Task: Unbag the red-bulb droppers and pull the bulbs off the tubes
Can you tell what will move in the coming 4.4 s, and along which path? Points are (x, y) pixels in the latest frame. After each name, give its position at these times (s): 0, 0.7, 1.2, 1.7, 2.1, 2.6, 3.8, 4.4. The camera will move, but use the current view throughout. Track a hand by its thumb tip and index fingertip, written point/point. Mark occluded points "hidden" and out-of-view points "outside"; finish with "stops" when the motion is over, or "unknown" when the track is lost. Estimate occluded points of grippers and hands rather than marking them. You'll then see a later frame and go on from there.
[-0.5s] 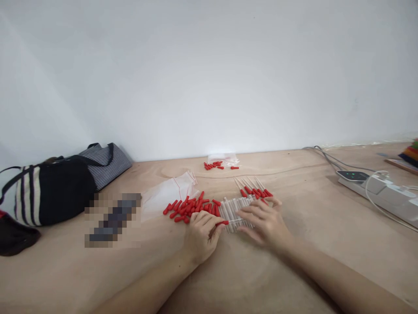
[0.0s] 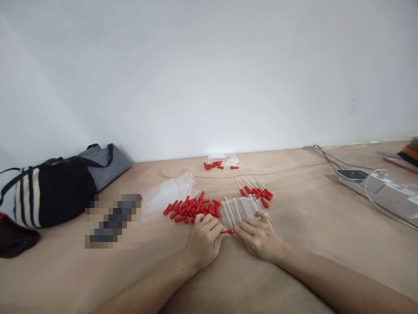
red dropper bulb: (228, 232) (165, 196) (158, 205) hidden hidden hidden hidden hidden
clear dropper tube: (238, 231) (252, 197) (247, 202) hidden hidden hidden hidden hidden
red dropper bulb: hidden hidden (268, 194) (268, 194) (268, 196) hidden (204, 210) (166, 206)
clear dropper tube: hidden hidden (259, 184) (259, 184) (259, 185) (228, 193) (244, 205) (252, 201)
left hand: (229, 231)/(225, 236) (168, 199)/(168, 195) (167, 202)/(167, 208) (163, 200)/(164, 201) (168, 194)/(169, 194) (238, 206)/(242, 204) (199, 212)/(201, 212) (176, 200)/(174, 198)
right hand: (241, 230)/(235, 232) (256, 200)/(249, 196) (252, 208)/(244, 207) (268, 189)/(267, 190) (265, 189)/(270, 197) (240, 208)/(242, 211) (251, 210)/(244, 211) (257, 207)/(249, 205)

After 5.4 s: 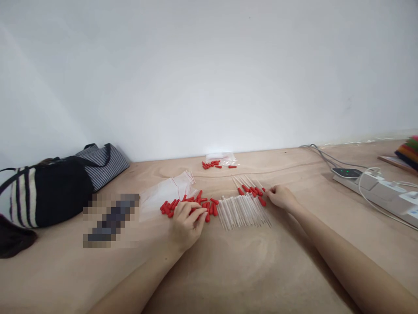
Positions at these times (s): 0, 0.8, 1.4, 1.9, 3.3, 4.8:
red dropper bulb: (265, 192) (221, 217) (225, 234) (172, 201) hidden hidden
clear dropper tube: (257, 184) (234, 213) (233, 233) (258, 197) hidden hidden
red dropper bulb: hidden (258, 192) (258, 192) hidden (260, 192) (222, 230)
clear dropper tube: hidden (250, 182) (250, 182) hidden (252, 183) (230, 229)
left hand: (204, 213)/(207, 212) (226, 218)/(227, 218) (215, 237)/(221, 237) (177, 200)/(176, 202) (272, 232)/(272, 217) (218, 230)/(219, 233)
right hand: (264, 190)/(267, 199) (244, 217)/(233, 213) (239, 229)/(235, 232) (251, 196)/(250, 200) (258, 190)/(263, 197) (235, 228)/(230, 228)

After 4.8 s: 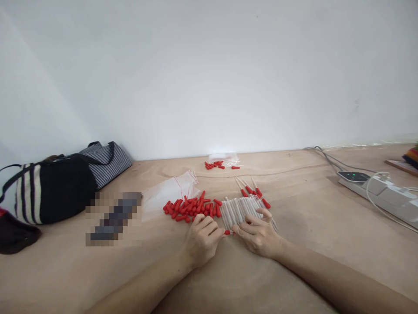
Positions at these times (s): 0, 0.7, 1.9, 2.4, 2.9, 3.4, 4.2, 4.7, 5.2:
red dropper bulb: (227, 232) (178, 199) hidden hidden hidden hidden hidden hidden hidden
clear dropper tube: (234, 231) (251, 197) hidden hidden hidden hidden hidden hidden hidden
red dropper bulb: (259, 192) (259, 192) (258, 191) (234, 212) (228, 222) (229, 228) (176, 202) hidden hidden
clear dropper tube: (253, 182) (253, 182) (253, 182) (249, 210) (238, 220) (237, 228) (237, 206) hidden hidden
left hand: (222, 231)/(223, 234) (179, 200)/(181, 197) (200, 211)/(202, 208) (227, 223)/(228, 210) (228, 222)/(229, 221) (219, 223)/(222, 227) (182, 201)/(181, 201) (174, 195)/(173, 193) (215, 216)/(219, 217)
right hand: (239, 230)/(234, 230) (255, 201)/(247, 196) (254, 187)/(256, 189) (245, 213)/(246, 211) (244, 221)/(235, 220) (244, 224)/(243, 231) (244, 216)/(237, 214) (251, 189)/(252, 192) unknown

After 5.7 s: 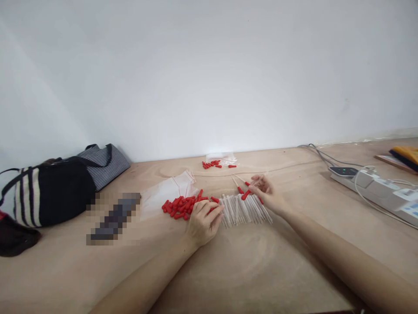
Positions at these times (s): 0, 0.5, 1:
clear dropper with red bulb: (246, 183) (232, 208) (233, 217)
left hand: (222, 214)/(225, 207) (228, 210)/(229, 208) (225, 216)/(229, 217)
right hand: (249, 186)/(252, 181) (240, 208)/(238, 205) (239, 216)/(235, 217)

